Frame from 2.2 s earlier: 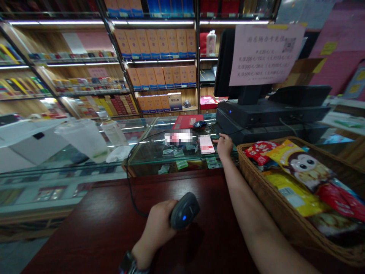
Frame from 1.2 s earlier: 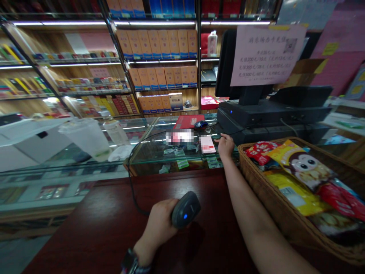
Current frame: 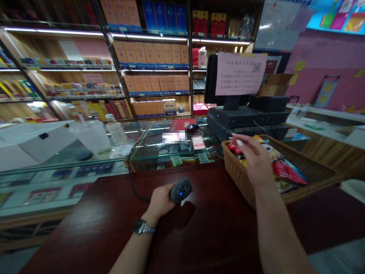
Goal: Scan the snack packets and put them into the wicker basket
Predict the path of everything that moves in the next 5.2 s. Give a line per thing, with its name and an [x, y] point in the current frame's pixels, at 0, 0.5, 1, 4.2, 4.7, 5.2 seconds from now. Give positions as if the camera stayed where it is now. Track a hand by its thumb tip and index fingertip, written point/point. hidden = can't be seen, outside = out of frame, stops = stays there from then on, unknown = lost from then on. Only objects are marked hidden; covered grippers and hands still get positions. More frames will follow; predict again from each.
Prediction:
dark gray barcode scanner: [181, 191] [170, 182] [166, 179] [165, 185] [163, 185] [146, 181]
wicker basket: [277, 170] [281, 174] [286, 180] hidden [199, 114] [180, 127]
blue snack packet: hidden hidden hidden hidden [207, 145] [201, 157]
blue snack packet: hidden hidden hidden hidden [184, 150] [179, 161]
yellow snack packet with monkey face: [252, 165] [241, 179] [230, 192] [187, 191] stops
blue snack packet: hidden hidden [292, 173] [162, 248] stops
left hand: [176, 198]/[179, 194] [168, 189]/[167, 181] [165, 186]/[162, 179] [161, 193]/[163, 185] [161, 192]/[162, 185] [156, 184]/[148, 174]

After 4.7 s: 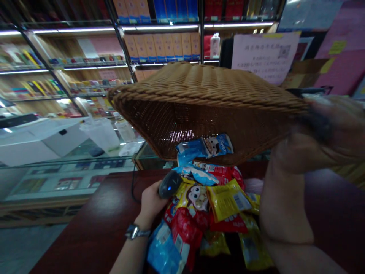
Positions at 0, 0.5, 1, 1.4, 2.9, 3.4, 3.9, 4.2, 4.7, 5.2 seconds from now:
dark gray barcode scanner: [169, 185] [152, 181] [152, 179] hidden hidden [162, 182] [163, 185] [162, 193] [160, 194] [163, 190]
wicker basket: [208, 113] [187, 126] [182, 125] [178, 135] hidden [298, 177] [322, 193] stops
yellow snack packet: [229, 199] [229, 199] [229, 199] [229, 199] [229, 199] [229, 199] [222, 199] [234, 203] [219, 171] [222, 166]
blue snack packet: [217, 145] [210, 159] hidden hidden [208, 160] [208, 160] [208, 160] [208, 160] hidden hidden
blue snack packet: [191, 151] [185, 163] [196, 181] stops
left hand: [166, 193]/[168, 185] [161, 184]/[154, 173] [162, 178]/[152, 168] [166, 177]/[157, 170] unknown
right hand: [305, 114]/[313, 107] [280, 143]/[312, 127] [265, 138]/[264, 117] [269, 151]/[270, 131] unknown

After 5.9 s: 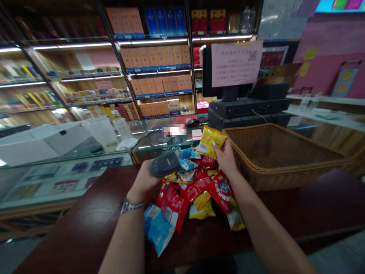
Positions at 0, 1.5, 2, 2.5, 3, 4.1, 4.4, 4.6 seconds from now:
dark gray barcode scanner: [164, 164] [154, 170] [159, 172] [162, 172] [165, 175] [163, 174] [158, 172] [158, 171]
blue snack packet: hidden [198, 153] [201, 139] [202, 142] [214, 137] hidden hidden hidden
blue snack packet: [187, 164] [187, 164] [187, 164] [187, 164] [187, 164] [187, 164] [187, 164] [181, 159]
left hand: [171, 174]/[169, 166] [160, 177]/[157, 163] [164, 179]/[162, 166] [168, 180]/[167, 170] [170, 182]/[171, 169] [168, 181]/[168, 168] [163, 178]/[161, 165] [163, 178]/[161, 165]
right hand: [214, 143]/[216, 136] [203, 161]/[193, 148] [207, 129]/[204, 131] [207, 130]/[205, 135] [220, 126]/[217, 128] [237, 139]/[237, 137] [192, 172]/[185, 152] [186, 167]/[182, 160]

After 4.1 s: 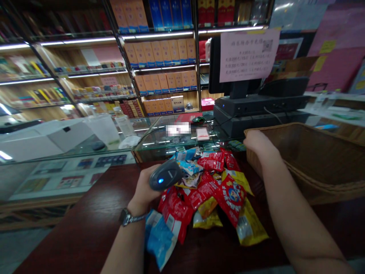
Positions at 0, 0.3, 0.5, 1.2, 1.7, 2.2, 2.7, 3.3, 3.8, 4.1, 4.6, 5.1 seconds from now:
blue snack packet: [190, 167] [190, 167] [185, 161] [210, 141] [227, 125] [250, 138] [277, 154] stops
red snack packet: [212, 162] [212, 162] [212, 162] [212, 162] [212, 162] [212, 162] [212, 162] [211, 157] [211, 156] [211, 157] [266, 125] [266, 139]
left hand: [171, 184]/[171, 169] [166, 181]/[163, 166] [165, 180]/[164, 167] [173, 183]/[171, 172] [173, 183]/[171, 174] [173, 183]/[171, 173] [174, 183]/[173, 174] stops
right hand: [246, 140]/[246, 138] [197, 176]/[190, 153] [190, 170]/[186, 161] [213, 134]/[216, 123] [231, 127]/[232, 109] [256, 134]/[259, 127] [211, 157]/[212, 148] [217, 158]/[214, 156] [215, 155]/[212, 152] [216, 155]/[211, 152] [266, 126]/[271, 111] [263, 133]/[261, 131]

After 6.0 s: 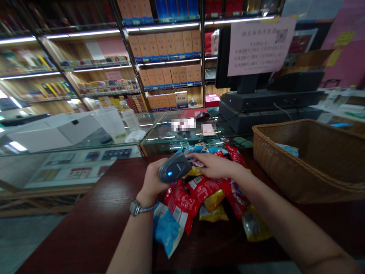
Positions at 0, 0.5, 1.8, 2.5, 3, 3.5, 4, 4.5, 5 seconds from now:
yellow snack packet with monkey face: [195, 167] [210, 142] [292, 116] hidden hidden hidden hidden hidden hidden
red snack packet: [236, 155] [236, 155] [236, 155] [231, 151] [231, 138] [216, 141] [215, 140] [278, 114] [284, 147]
left hand: [177, 177]/[177, 165] [178, 177]/[177, 166] [180, 179]/[180, 165] [181, 178]/[180, 164] [180, 178]/[181, 166] [182, 179]/[182, 168] [182, 180]/[182, 171] stops
right hand: [201, 170]/[186, 159] [214, 144]/[206, 132] [289, 127]/[294, 119] [234, 161]/[228, 157] [230, 138]/[232, 133] [217, 132]/[218, 135] [217, 131]/[218, 133] [284, 115]/[286, 113] [229, 153]/[218, 141]

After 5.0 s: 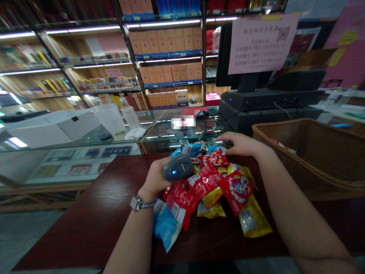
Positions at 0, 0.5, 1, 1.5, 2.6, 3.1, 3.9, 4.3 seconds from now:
red snack packet: [216, 159] [216, 153] [210, 141] [213, 139] [276, 138] stops
blue snack packet: [197, 148] [197, 148] [197, 148] [197, 148] [195, 149] [202, 141] [211, 145] [211, 146]
right hand: [228, 151]/[217, 139] [221, 153]/[218, 152] [216, 139]/[214, 139] [218, 136]/[215, 137] [202, 150]/[196, 136] [207, 141]/[206, 138] [217, 144]/[212, 140] [218, 144]/[212, 139]

